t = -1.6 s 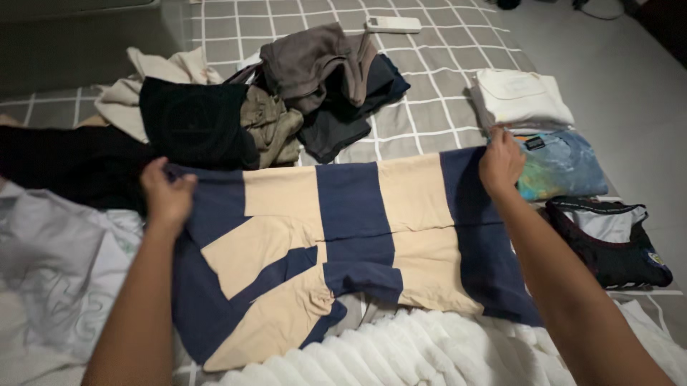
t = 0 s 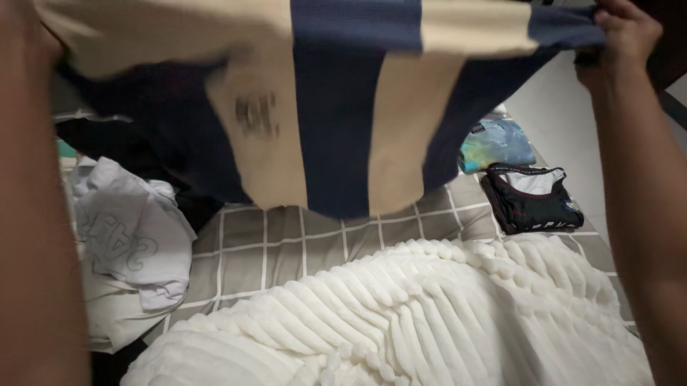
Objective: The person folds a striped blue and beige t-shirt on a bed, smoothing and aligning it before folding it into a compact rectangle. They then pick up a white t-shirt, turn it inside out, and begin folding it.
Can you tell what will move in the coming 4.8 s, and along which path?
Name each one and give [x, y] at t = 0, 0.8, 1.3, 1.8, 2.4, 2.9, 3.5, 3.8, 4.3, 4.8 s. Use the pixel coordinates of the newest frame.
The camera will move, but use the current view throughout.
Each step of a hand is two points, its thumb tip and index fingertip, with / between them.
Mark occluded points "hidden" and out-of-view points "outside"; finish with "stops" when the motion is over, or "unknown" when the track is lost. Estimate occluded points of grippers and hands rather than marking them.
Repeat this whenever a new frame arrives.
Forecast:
navy and beige striped t-shirt: [338, 107] [348, 195] [345, 180] [354, 196] [354, 196] [348, 203] [351, 202] [356, 201] [353, 208] [349, 172]
white ribbed fluffy blanket: [403, 327] [403, 327] [403, 327] [411, 333] [422, 362] [402, 331] stops
right hand: [599, 16]/outside [479, 223]/[480, 215] [518, 162]/[506, 157] [508, 251]/[516, 245] [584, 311]/[590, 304] [403, 263]/[391, 228] [458, 225]/[465, 205] [469, 186]/[489, 186] [462, 165]/[465, 165] [462, 164]/[479, 169]

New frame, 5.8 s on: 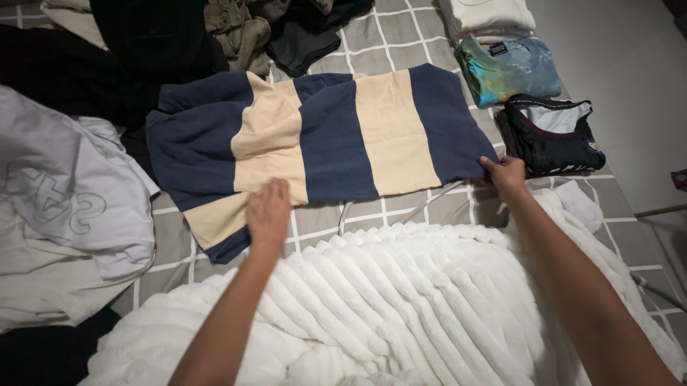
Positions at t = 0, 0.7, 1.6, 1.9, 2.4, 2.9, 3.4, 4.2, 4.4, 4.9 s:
navy and beige striped t-shirt: [334, 142] [332, 151] [334, 150] [333, 154] stops
left hand: [283, 201]/[283, 189] [235, 232]/[243, 203] [280, 241]/[279, 235] [274, 259]/[284, 244] [304, 247]/[317, 227] [315, 249]/[335, 223] [343, 234]/[353, 220] [356, 228]/[369, 217] [356, 232]/[371, 220] [361, 244]/[381, 219]
right hand: [481, 158]/[486, 164] [484, 158]/[493, 160] [483, 169]/[493, 161] [494, 167]/[492, 159] [374, 225]/[351, 218] [415, 171]/[418, 159] [457, 130]/[473, 124] [487, 159]/[493, 159] [488, 169]/[502, 164] [499, 194]/[506, 191]

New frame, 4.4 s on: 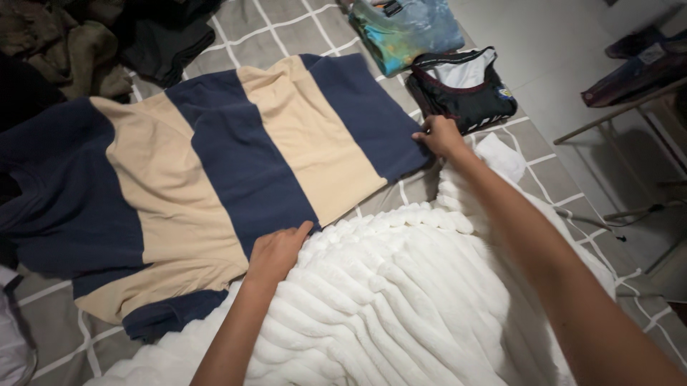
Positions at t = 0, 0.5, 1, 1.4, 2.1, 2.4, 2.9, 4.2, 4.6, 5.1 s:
navy and beige striped t-shirt: [238, 161] [241, 166] [248, 161] [243, 163] [250, 164] [249, 166] [255, 166] [242, 170] stops
white ribbed fluffy blanket: [403, 306] [403, 306] [403, 306] [403, 306] [403, 306] [403, 306] [403, 306] [343, 365] [338, 360] [332, 341]
left hand: [296, 240]/[308, 223] [304, 251]/[318, 219] [296, 243]/[302, 230] [294, 247]/[292, 242] [41, 282]/[48, 286] [65, 311]/[57, 317] [140, 313]/[64, 348] [294, 321]/[293, 305] [306, 318]/[306, 312] [243, 284]/[238, 265]
right hand: [413, 135]/[425, 126] [429, 157]/[435, 152] [394, 125]/[414, 109] [389, 109]/[405, 109] [394, 113]/[406, 112] [393, 113]/[406, 111] [413, 138]/[424, 129] [463, 283]/[460, 286] [484, 256]/[478, 253] [348, 220]/[331, 212]

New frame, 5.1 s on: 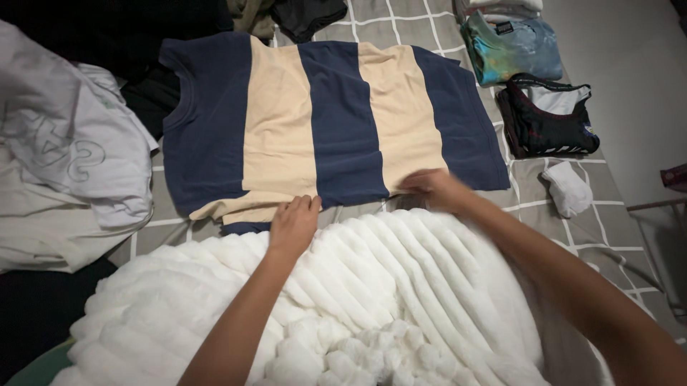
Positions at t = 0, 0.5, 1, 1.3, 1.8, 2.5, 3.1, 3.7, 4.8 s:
left hand: [314, 217]/[315, 199] [335, 217]/[342, 207] [341, 217]/[341, 213] [347, 218]/[356, 194] [255, 173]/[225, 152] [196, 196]/[171, 205] [173, 157]/[156, 168] [158, 153]/[142, 155] [330, 146]/[327, 121]
right hand: [417, 198]/[404, 186] [376, 211]/[365, 193] [381, 210]/[376, 204] [383, 170]/[375, 146] [473, 142]/[495, 135] [510, 164]/[520, 162] [488, 135]/[505, 135] [485, 121]/[497, 128] [366, 153]/[362, 126]

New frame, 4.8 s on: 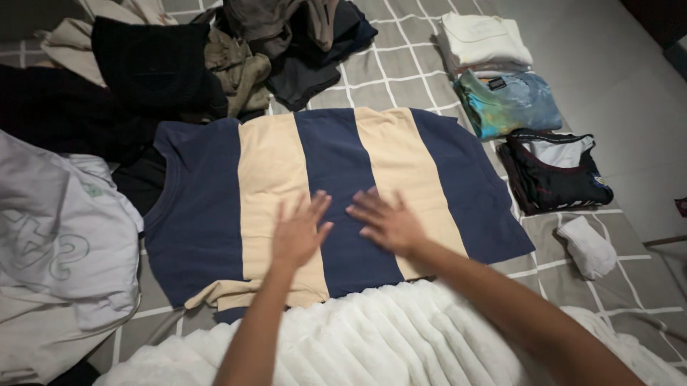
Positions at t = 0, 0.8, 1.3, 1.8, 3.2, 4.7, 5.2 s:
navy and beige striped t-shirt: [341, 198] [340, 203] [349, 200] [339, 212] [339, 211] [343, 203] [331, 162]
left hand: [327, 226]/[322, 199] [305, 226]/[300, 200] [209, 217]/[189, 197] [216, 163]/[216, 134] [209, 320]/[235, 303] [211, 293]/[221, 280] [163, 179]/[163, 195]
right hand: [365, 228]/[358, 200] [381, 211]/[372, 194] [419, 185]/[428, 161] [433, 133]/[429, 113] [364, 291]/[347, 285] [504, 256]/[489, 240] [480, 136]/[487, 130]

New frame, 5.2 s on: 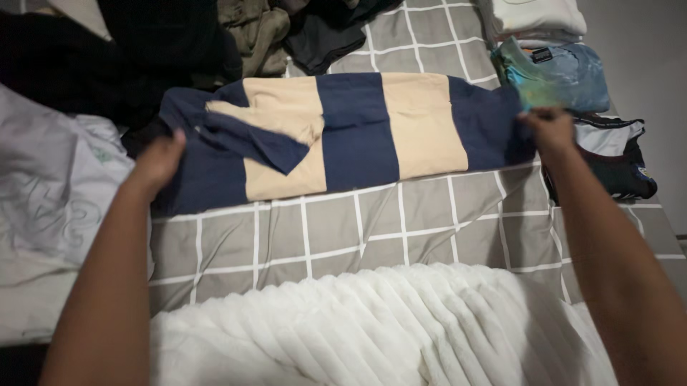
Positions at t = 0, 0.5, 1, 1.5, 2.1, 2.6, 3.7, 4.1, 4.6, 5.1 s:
navy and beige striped t-shirt: [356, 133] [352, 133] [362, 156] [369, 186] [369, 175] [367, 182] [360, 165] [368, 162] [358, 161] [357, 163]
left hand: [181, 135]/[180, 152] [182, 196]/[169, 194] [159, 205]/[150, 212] [186, 273]/[171, 269] [203, 214]/[170, 202] [196, 155]/[186, 147] [353, 221]/[351, 188] [367, 202]/[354, 174] [376, 190]/[344, 166] [422, 192]/[405, 161]
right hand: [522, 118]/[530, 112] [512, 152]/[517, 156] [548, 172]/[552, 173] [545, 212]/[553, 224] [524, 163]/[548, 156] [502, 137]/[513, 138] [386, 208]/[381, 179] [466, 166]/[470, 142] [506, 157]/[511, 135] [463, 173]/[459, 150]

